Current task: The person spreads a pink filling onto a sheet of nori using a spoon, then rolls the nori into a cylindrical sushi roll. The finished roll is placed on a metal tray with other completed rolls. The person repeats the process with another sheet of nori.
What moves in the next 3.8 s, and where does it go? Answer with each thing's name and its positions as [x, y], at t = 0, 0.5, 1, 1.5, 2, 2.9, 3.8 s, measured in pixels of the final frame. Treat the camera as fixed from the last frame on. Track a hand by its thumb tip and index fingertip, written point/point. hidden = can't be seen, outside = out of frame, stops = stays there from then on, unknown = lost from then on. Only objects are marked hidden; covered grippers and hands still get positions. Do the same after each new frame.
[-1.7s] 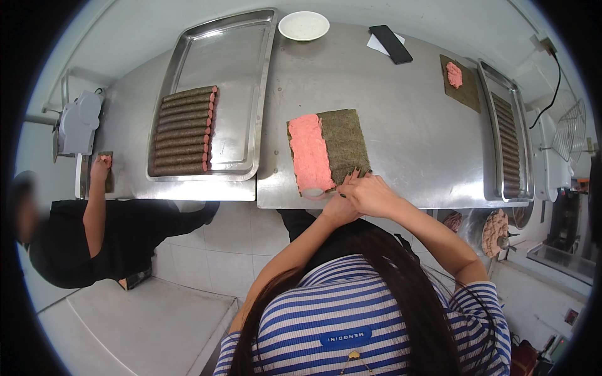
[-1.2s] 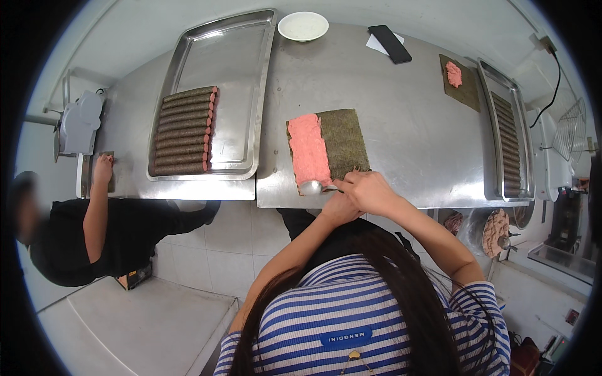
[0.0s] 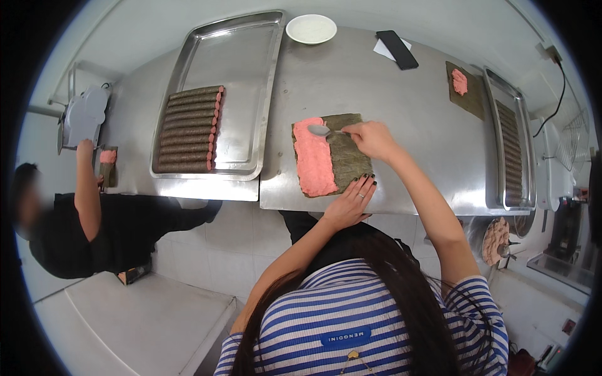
metal spoon: [334, 132] [328, 125] [347, 130] [344, 143] [351, 189] [338, 188] [328, 202]
left hand: [369, 216]/[373, 185] [371, 216]/[374, 185] [371, 215]/[375, 185] [371, 214]/[374, 185] [371, 212]/[372, 185] [374, 211]/[375, 187] [358, 228]/[376, 212]
right hand: [355, 134]/[345, 130] [349, 129]/[339, 124] [367, 140]/[358, 137] [364, 151]/[358, 150] [373, 196]/[368, 195] [363, 203]/[356, 194] [331, 236]/[334, 224]

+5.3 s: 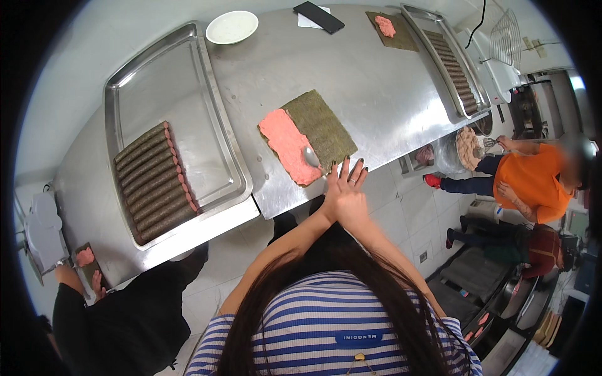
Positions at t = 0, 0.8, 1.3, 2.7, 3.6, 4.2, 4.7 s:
metal spoon: [319, 167] [313, 150] [304, 159] [324, 173] [327, 165] [331, 143] [315, 149]
right hand: [339, 184]/[337, 167] [326, 176]/[322, 164] [325, 178]/[317, 164] [354, 191]/[344, 180] [345, 160]/[339, 156] [351, 142]/[347, 137] [328, 137]/[325, 137]

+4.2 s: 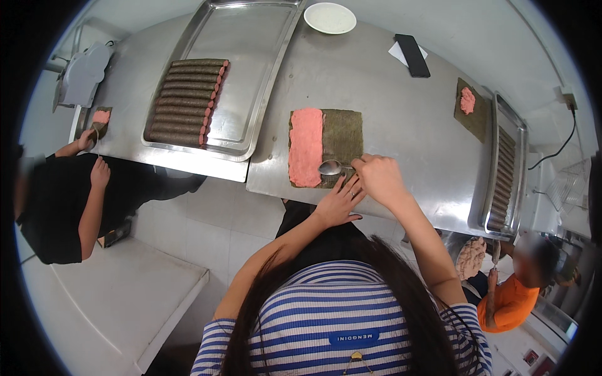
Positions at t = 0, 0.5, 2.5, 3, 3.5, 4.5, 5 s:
metal spoon: [343, 167] [327, 162] [329, 103] [331, 112] [329, 109] [296, 137] [334, 134]
right hand: [361, 177]/[361, 171] [345, 160]/[343, 159] [348, 110]/[345, 110] [349, 112]/[348, 112] [346, 108]/[344, 109] [322, 143]/[322, 142] [351, 148]/[347, 143]

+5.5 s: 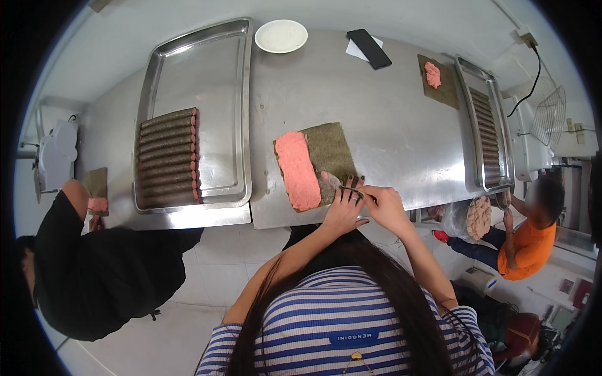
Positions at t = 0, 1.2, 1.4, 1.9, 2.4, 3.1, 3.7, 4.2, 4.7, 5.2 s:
metal spoon: [345, 187] [433, 104] stops
nori sheet with pink filling: [315, 165] [298, 163] [305, 163] [315, 164] [315, 164] [322, 164] [323, 163] [325, 160] [326, 159] [330, 180]
left hand: [366, 218]/[368, 190] [275, 217]/[272, 212] [273, 211]/[271, 208] [285, 212]/[289, 208] [280, 214]/[288, 208] [295, 169]/[285, 147] [297, 166]/[293, 145] [293, 166]/[305, 153] [296, 157]/[307, 150] [307, 201]/[311, 188]
right hand: [364, 198]/[357, 192] [336, 189]/[335, 180] [309, 221]/[309, 212] [303, 219]/[306, 212] [300, 217]/[300, 212] [317, 211]/[321, 207] [306, 200]/[308, 183] [307, 189]/[312, 172] [311, 186]/[315, 173] [328, 204]/[329, 198]

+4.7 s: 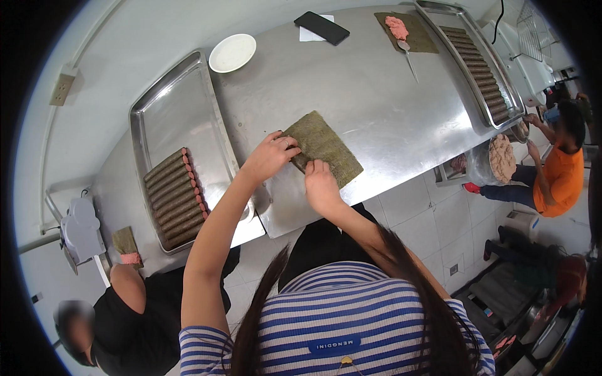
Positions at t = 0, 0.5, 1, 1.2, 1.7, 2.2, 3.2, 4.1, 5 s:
nori sheet with pink filling: [319, 151] [328, 171] [329, 171] [329, 170] [331, 171] [329, 167] [331, 163] stops
left hand: [289, 160]/[297, 150] [312, 197]/[313, 184] [303, 196]/[304, 185] [303, 195]/[303, 185] [302, 191]/[303, 177] [307, 192]/[309, 176] [309, 184]/[309, 171] [300, 188]/[298, 175] [298, 183]/[298, 167]
right hand: [312, 181]/[312, 168] [334, 195]/[334, 188] [357, 193]/[357, 187] [361, 193]/[360, 187] [339, 197]/[333, 185] [331, 189]/[328, 177] [332, 181]/[329, 172] [351, 172]/[344, 166] [332, 178]/[326, 169]

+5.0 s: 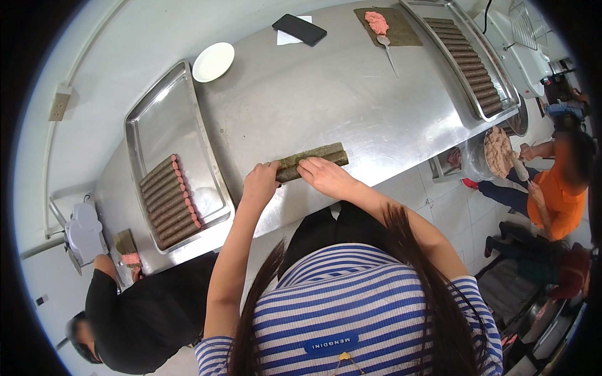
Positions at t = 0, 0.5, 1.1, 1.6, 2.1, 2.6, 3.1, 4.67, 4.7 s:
nori sheet with pink filling: [309, 163] [308, 162] [305, 163] [307, 163] [305, 162] [301, 166] [292, 157] [268, 140] [269, 140]
left hand: [278, 184]/[278, 168] [286, 178]/[285, 169] [278, 185]/[275, 172] [277, 185]/[275, 170] [283, 179]/[283, 168] [281, 183]/[277, 169] [283, 182]/[273, 169] [272, 159]/[261, 140] [272, 159]/[261, 140]
right hand: [310, 179]/[304, 170] [323, 166]/[320, 160] [341, 157]/[339, 154] [309, 177]/[299, 166] [314, 167]/[310, 159] [323, 165]/[318, 159] [297, 164]/[294, 155] [279, 113]/[254, 120] [275, 105]/[249, 110]

